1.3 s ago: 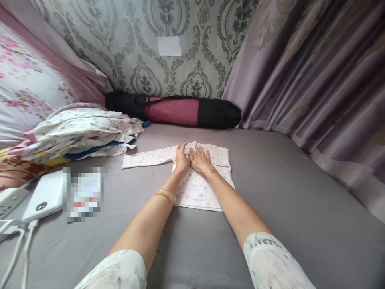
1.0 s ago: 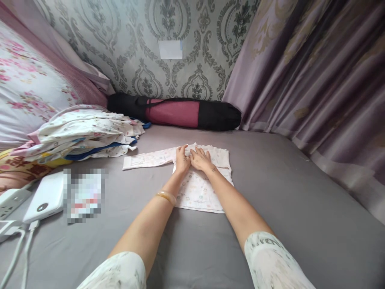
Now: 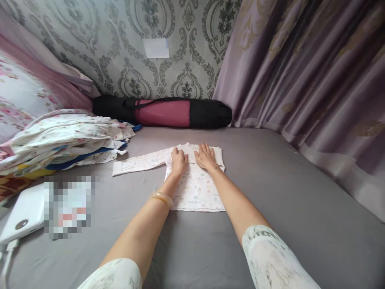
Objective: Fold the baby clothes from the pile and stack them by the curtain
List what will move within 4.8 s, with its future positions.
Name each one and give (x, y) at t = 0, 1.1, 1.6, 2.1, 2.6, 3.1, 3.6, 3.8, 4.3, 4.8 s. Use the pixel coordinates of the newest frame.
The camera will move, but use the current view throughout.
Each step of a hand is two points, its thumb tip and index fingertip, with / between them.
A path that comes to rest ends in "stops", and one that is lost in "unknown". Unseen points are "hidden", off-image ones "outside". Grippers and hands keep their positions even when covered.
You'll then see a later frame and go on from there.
left hand: (186, 155)/(186, 156) (126, 164)/(119, 163) unknown
right hand: (196, 152)/(200, 146) (189, 152)/(189, 144) (171, 156)/(172, 152) (164, 163)/(170, 150) (183, 140)/(182, 141) (206, 145)/(199, 149) (210, 153)/(208, 143) (211, 155)/(209, 143) (189, 158)/(188, 150) (198, 157)/(203, 150)

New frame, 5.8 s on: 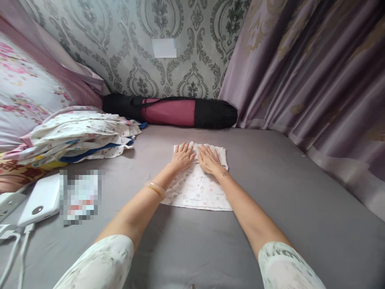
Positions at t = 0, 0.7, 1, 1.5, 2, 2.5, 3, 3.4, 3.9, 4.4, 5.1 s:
pale pink patterned baby shirt: (196, 175) (196, 175) (196, 176) (198, 175) (198, 176) (199, 176) (200, 177) (200, 173) (199, 173) (201, 183) (201, 171)
left hand: (194, 155)/(192, 147) (189, 153)/(183, 147) (185, 153)/(180, 147) (185, 173)/(185, 161) (184, 189)/(186, 174) (172, 207)/(180, 189) (167, 205)/(169, 205) (168, 188)/(168, 189) (173, 194)/(171, 189) (160, 208)/(170, 205) (172, 164)/(171, 167)
right hand: (200, 156)/(198, 148) (207, 155)/(210, 148) (214, 154)/(218, 148) (208, 175)/(209, 164) (210, 190)/(207, 176) (223, 210)/(215, 194) (241, 212)/(228, 211) (232, 211)/(228, 207) (234, 203)/(227, 203) (252, 215)/(233, 211) (234, 168)/(231, 166)

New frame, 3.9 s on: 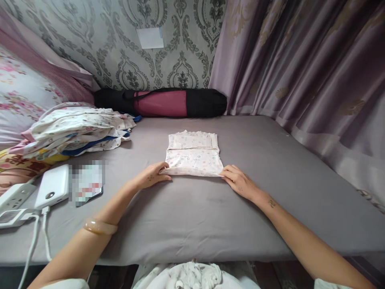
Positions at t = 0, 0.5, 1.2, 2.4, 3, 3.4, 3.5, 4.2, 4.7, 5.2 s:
left hand: (171, 174)/(169, 171) (159, 184)/(168, 182) (168, 149)/(167, 152) (171, 143)/(168, 143) (189, 149)/(188, 144) (188, 150)/(184, 143) (188, 150)/(183, 143) (180, 149)/(176, 143) (186, 150)/(182, 143) (192, 150)/(189, 144)
right hand: (224, 176)/(219, 178) (238, 183)/(223, 182) (224, 148)/(221, 147) (219, 143)/(220, 145) (191, 151)/(189, 144) (195, 150)/(197, 143) (199, 150)/(202, 142) (210, 150)/(213, 143) (204, 149)/(208, 142) (199, 149)/(200, 141)

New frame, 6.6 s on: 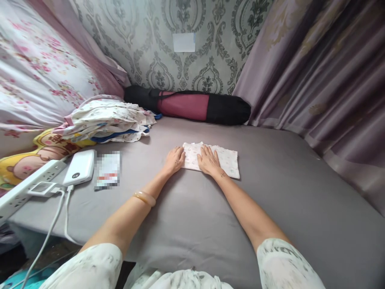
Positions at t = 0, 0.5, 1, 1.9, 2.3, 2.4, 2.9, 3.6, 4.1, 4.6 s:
left hand: (184, 153)/(185, 150) (180, 153)/(183, 150) (176, 154)/(182, 149) (189, 156)/(190, 148) (192, 161)/(192, 152) (192, 161)/(193, 153) (192, 161)/(193, 152) (195, 154)/(195, 150) (193, 146)/(193, 145) (192, 147)/(191, 147)
right hand: (199, 154)/(202, 147) (196, 153)/(198, 146) (189, 153)/(191, 147) (199, 154)/(200, 145) (200, 157)/(201, 149) (203, 156)/(204, 148) (210, 156)/(213, 149) (221, 154)/(226, 150) (231, 153)/(225, 150) (230, 151)/(228, 150)

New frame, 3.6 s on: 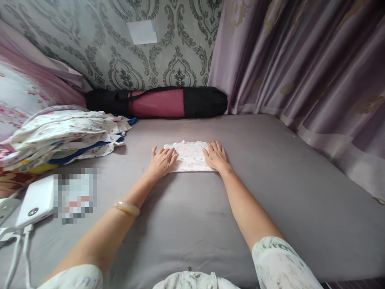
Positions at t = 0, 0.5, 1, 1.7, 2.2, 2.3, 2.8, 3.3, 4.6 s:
pale pink patterned baby shirt: (192, 157) (193, 157) (194, 156) (195, 141) (194, 150) (194, 151) (195, 158) stops
left hand: (177, 155)/(177, 150) (175, 147)/(175, 145) (174, 148)/(174, 147) (169, 132)/(164, 136) (167, 152)/(172, 152) (167, 156)/(173, 156) (168, 160)/(176, 158) (191, 154)/(190, 146) (185, 150)/(181, 144)
right hand: (205, 149)/(209, 143) (214, 146)/(209, 144) (213, 144)/(211, 143) (221, 130)/(221, 129) (219, 152)/(214, 150) (218, 155)/(214, 154) (212, 156)/(210, 158) (193, 155)/(191, 146) (200, 152)/(201, 144)

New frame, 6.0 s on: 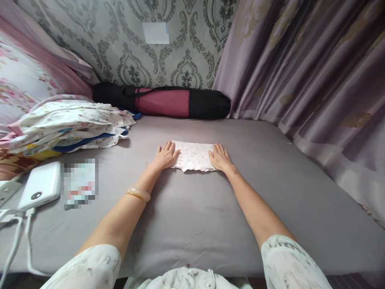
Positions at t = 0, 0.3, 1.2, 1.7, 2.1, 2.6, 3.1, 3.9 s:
left hand: (178, 151)/(175, 144) (180, 150)/(176, 143) (182, 154)/(180, 148) (176, 153)/(179, 148) (174, 153)/(178, 148) (172, 154)/(177, 147) (169, 151)/(172, 144) (176, 152)/(176, 145)
right hand: (210, 152)/(214, 146) (209, 151)/(213, 145) (193, 152)/(196, 144) (190, 151)/(194, 145) (183, 152)/(187, 145) (178, 150)/(182, 144) (174, 149)/(178, 142) (188, 149)/(191, 142)

